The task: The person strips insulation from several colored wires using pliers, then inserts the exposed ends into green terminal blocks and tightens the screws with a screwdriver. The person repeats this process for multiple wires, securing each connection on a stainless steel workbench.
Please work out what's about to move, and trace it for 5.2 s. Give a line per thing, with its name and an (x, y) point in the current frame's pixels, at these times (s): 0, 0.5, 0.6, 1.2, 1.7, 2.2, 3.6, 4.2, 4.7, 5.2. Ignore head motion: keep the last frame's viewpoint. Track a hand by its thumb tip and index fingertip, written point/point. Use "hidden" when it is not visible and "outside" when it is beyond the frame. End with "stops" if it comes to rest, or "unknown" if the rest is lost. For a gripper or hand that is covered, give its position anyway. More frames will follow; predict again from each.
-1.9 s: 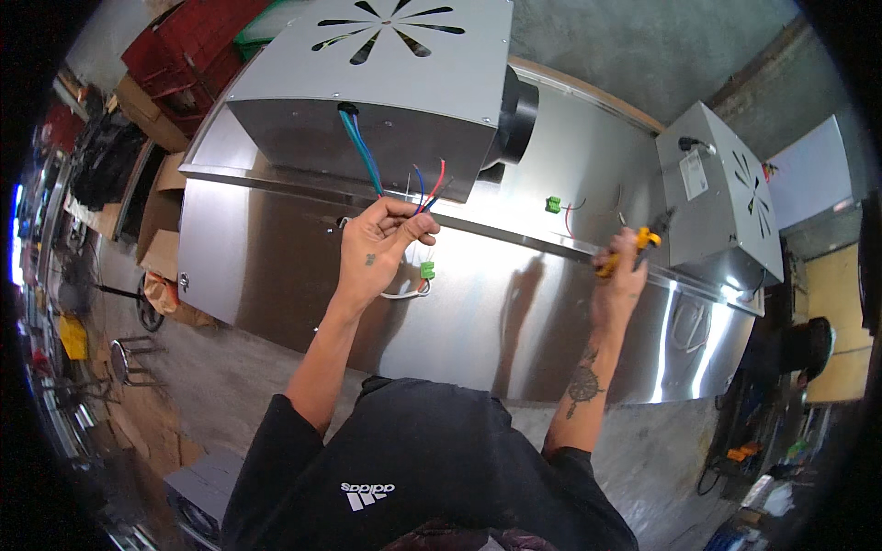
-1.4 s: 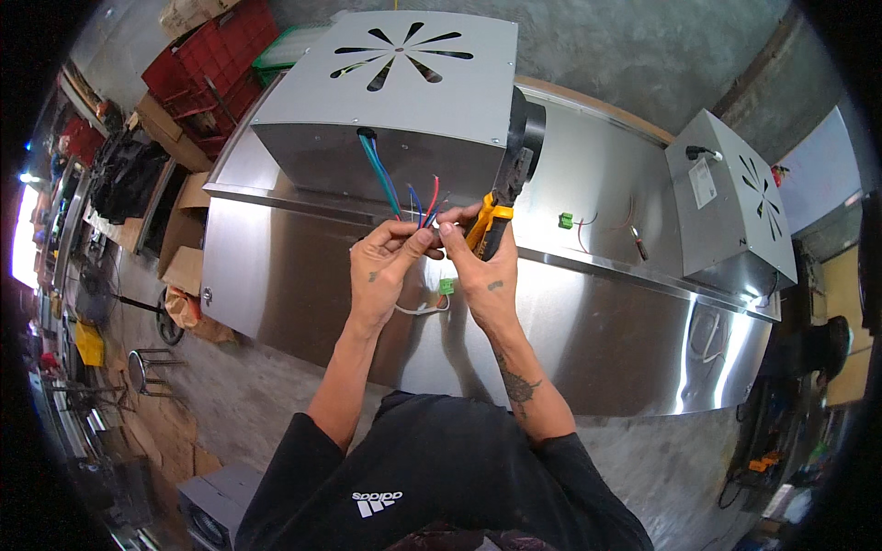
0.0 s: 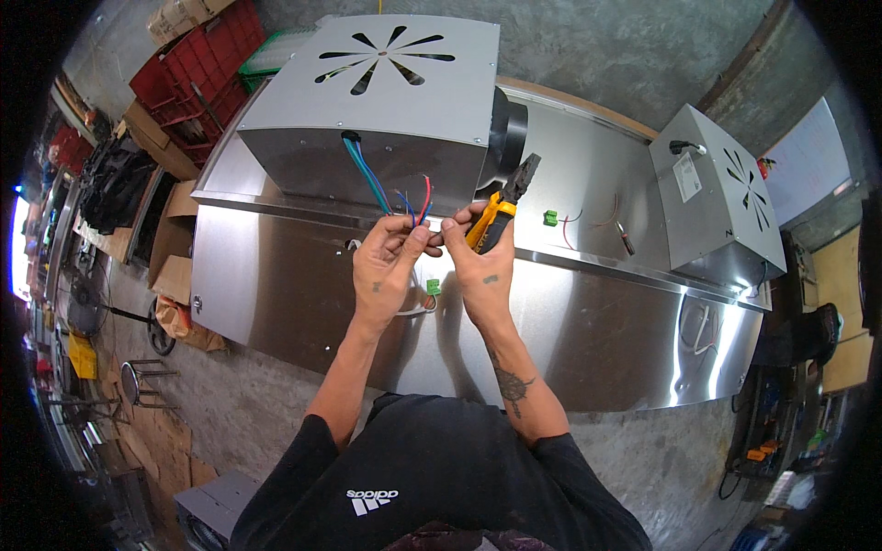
yellow and black pliers: (500, 207) (497, 219) (500, 220) (512, 235) (513, 238) (509, 242) (478, 267) stops
bundle of colored wires: (397, 216) (401, 220) (402, 217) (400, 225) (400, 224) (398, 222) (405, 235) stops
left hand: (424, 234)/(425, 223) (431, 238)/(434, 224) (428, 234)/(431, 222) (444, 238)/(443, 222) (442, 235)/(439, 229) (438, 229)/(436, 227) (455, 251)/(448, 236) (459, 251)/(453, 236) (460, 255)/(458, 240) (461, 256)/(460, 240)
right hand: (447, 222)/(468, 208) (442, 223)/(468, 212) (446, 221)/(470, 212) (454, 237)/(485, 224) (461, 234)/(489, 223) (462, 237)/(487, 225) (471, 285)/(458, 287) (459, 287)/(459, 287) (459, 287)/(462, 283) (459, 288)/(463, 275)

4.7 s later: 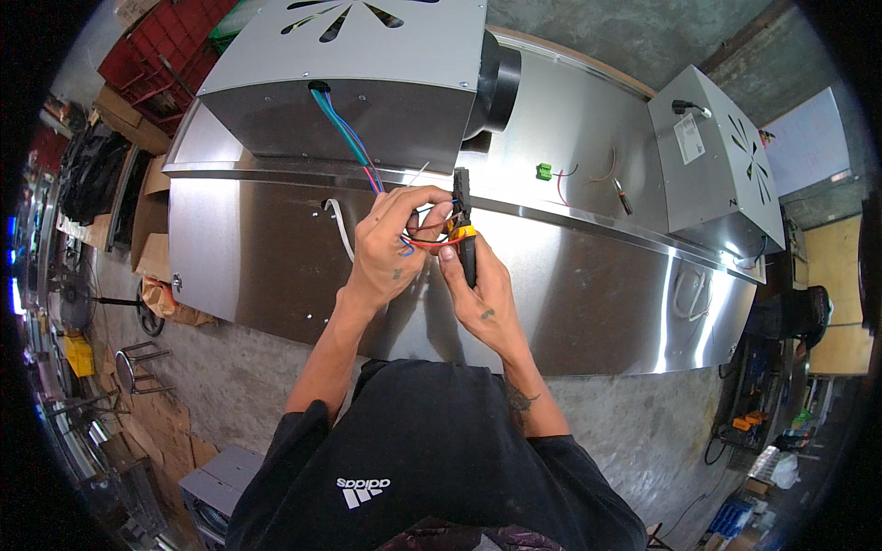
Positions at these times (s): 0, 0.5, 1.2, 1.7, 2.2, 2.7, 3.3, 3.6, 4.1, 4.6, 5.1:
yellow and black pliers: (463, 231) (463, 232) (466, 228) (465, 229) (465, 230) (463, 227) (447, 221) (444, 208) (454, 219) (470, 211) (452, 218)
left hand: (445, 214)/(443, 197) (447, 215)/(445, 197) (447, 215)/(444, 195) (448, 214)/(443, 197) (446, 218)/(439, 199) (444, 210)/(434, 196) (433, 226)/(410, 228) (435, 213)/(398, 225) (443, 212)/(401, 229) (435, 220)/(418, 201) (455, 239)/(426, 220)
right hand: (445, 249)/(449, 244) (445, 250)/(449, 235) (442, 249)/(452, 247) (443, 248)/(454, 244) (444, 245)/(455, 232) (444, 239)/(453, 237) (436, 244)/(441, 235) (430, 233)/(434, 230) (434, 236)/(434, 236) (457, 231)/(465, 218) (443, 245)/(447, 224)

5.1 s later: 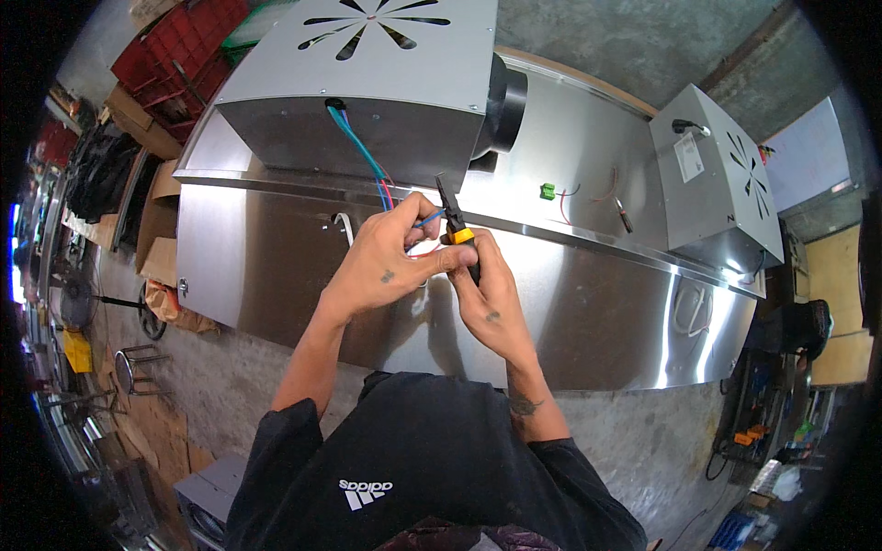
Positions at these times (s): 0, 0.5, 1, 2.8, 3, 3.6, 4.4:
yellow and black pliers: (460, 234) (452, 228) (507, 216) (641, 231) stops
bundle of colored wires: (389, 200) (389, 202) (385, 195) (410, 210) (410, 220) (409, 216) (394, 220)
left hand: (460, 255)/(433, 236) (461, 245)/(430, 249) (447, 215)/(405, 242) (424, 263)/(409, 217) (402, 273)/(391, 256) (387, 273)/(383, 256) (376, 283)/(366, 269)
right hand: (449, 261)/(452, 241) (445, 259)/(447, 240) (499, 230)/(489, 224) (464, 199)/(454, 203) (463, 205)/(451, 207) (475, 218)/(461, 218) (460, 238)/(447, 235)

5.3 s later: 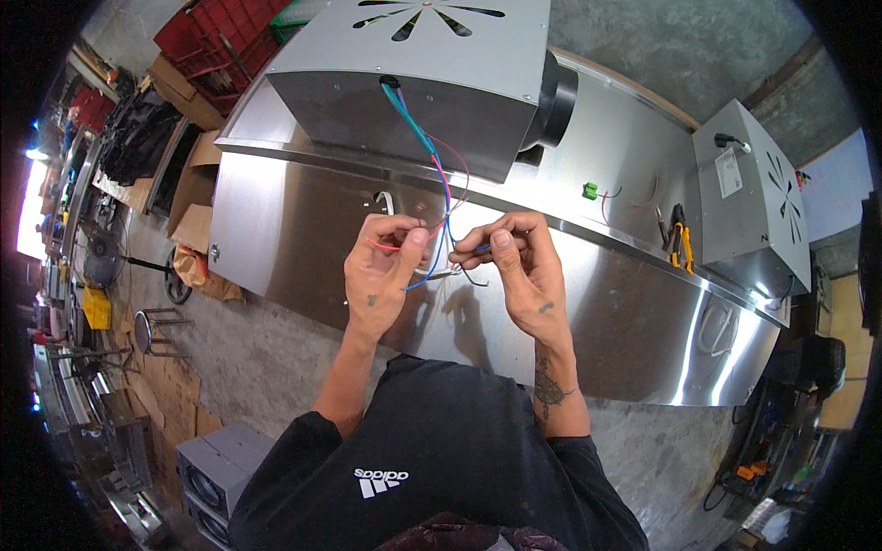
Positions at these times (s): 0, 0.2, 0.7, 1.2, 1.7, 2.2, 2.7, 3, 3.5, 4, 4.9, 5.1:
left hand: (422, 237)/(414, 223) (412, 227)/(414, 240) (405, 226)/(441, 223) (446, 235)/(434, 199) (434, 223)/(436, 206) (443, 220)/(438, 199) (441, 219)/(446, 203) (436, 212)/(440, 199) (440, 216)/(448, 210) (425, 202)/(435, 200) (414, 200)/(423, 185) (424, 203)/(430, 189)
right hand: (499, 234)/(488, 229) (488, 241)/(478, 236) (483, 239)/(478, 233) (487, 225)/(484, 208) (492, 220)/(483, 201) (464, 227)/(463, 215) (461, 226)/(462, 214) (473, 220)/(473, 206) (461, 217)/(460, 199) (475, 201)/(473, 189) (467, 211)/(469, 197) (521, 222)/(498, 215)

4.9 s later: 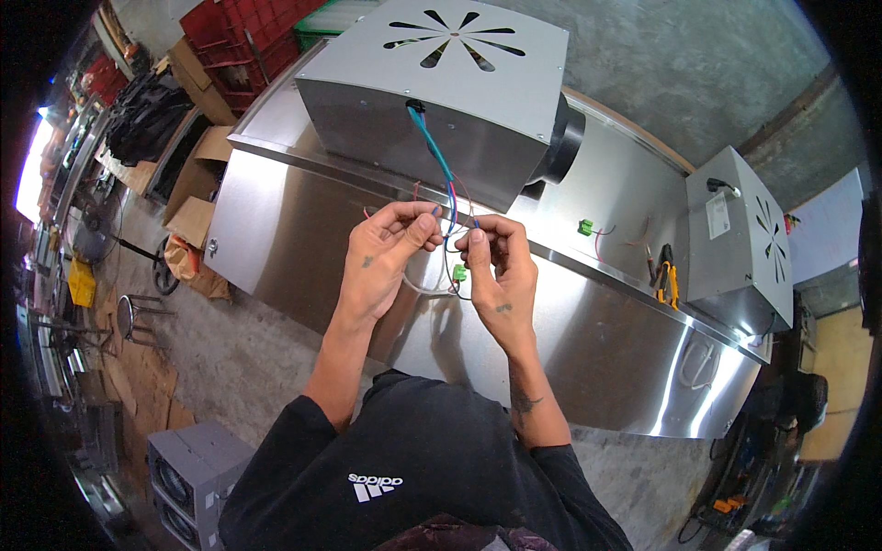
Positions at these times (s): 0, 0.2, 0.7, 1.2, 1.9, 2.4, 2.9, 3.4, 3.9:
yellow and black pliers: (667, 273) (667, 273) (666, 266) (691, 259) (510, 289) (506, 285) stops
left hand: (426, 220)/(434, 208) (436, 224)/(441, 212) (453, 238)/(451, 223) (468, 250)/(471, 234) (487, 262)/(490, 248) stops
right hand: (474, 236)/(476, 223) (522, 250)/(501, 242) (656, 276)/(676, 271) (677, 267)/(682, 266) (500, 306)/(492, 305) (496, 304)/(496, 314) (492, 304)/(492, 312) (489, 302)/(491, 305) (489, 301)/(492, 303)

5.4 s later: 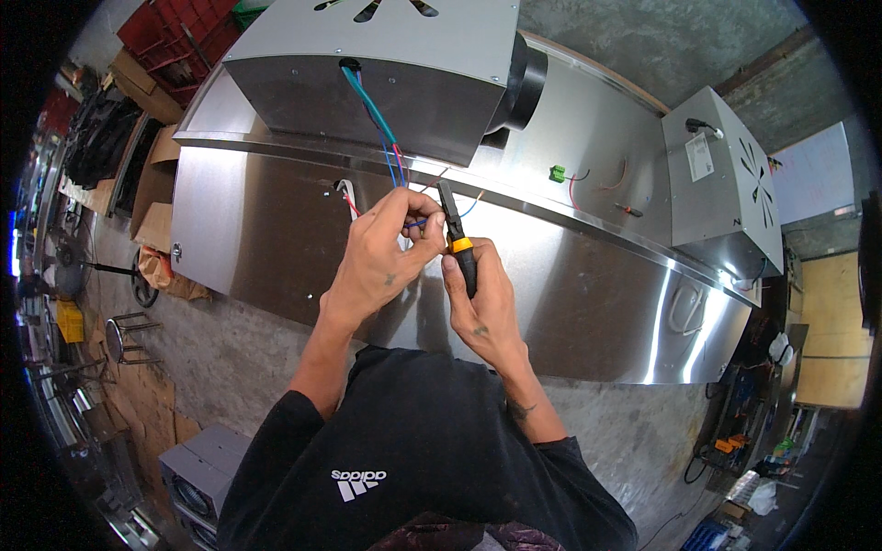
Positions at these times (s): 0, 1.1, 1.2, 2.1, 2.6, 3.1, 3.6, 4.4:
yellow and black pliers: (460, 244) (488, 215) (535, 209) (656, 226) (662, 234) stops
bundle of colored wires: (402, 179) (378, 170) (381, 166) (394, 165) (404, 165) stops
left hand: (441, 224)/(433, 211) (428, 190)/(383, 223) (427, 188)/(388, 215) (387, 184)/(411, 177) (401, 180)/(422, 165) (419, 200)/(421, 184) (422, 204)/(427, 189) (427, 197)/(431, 190)
right hand: (447, 261)/(455, 253) (478, 237)/(472, 224) (526, 226)/(514, 217) (646, 217)/(659, 219) (450, 201)/(469, 186) (441, 211)/(449, 201) (436, 217)/(445, 201) (437, 218)/(442, 204)

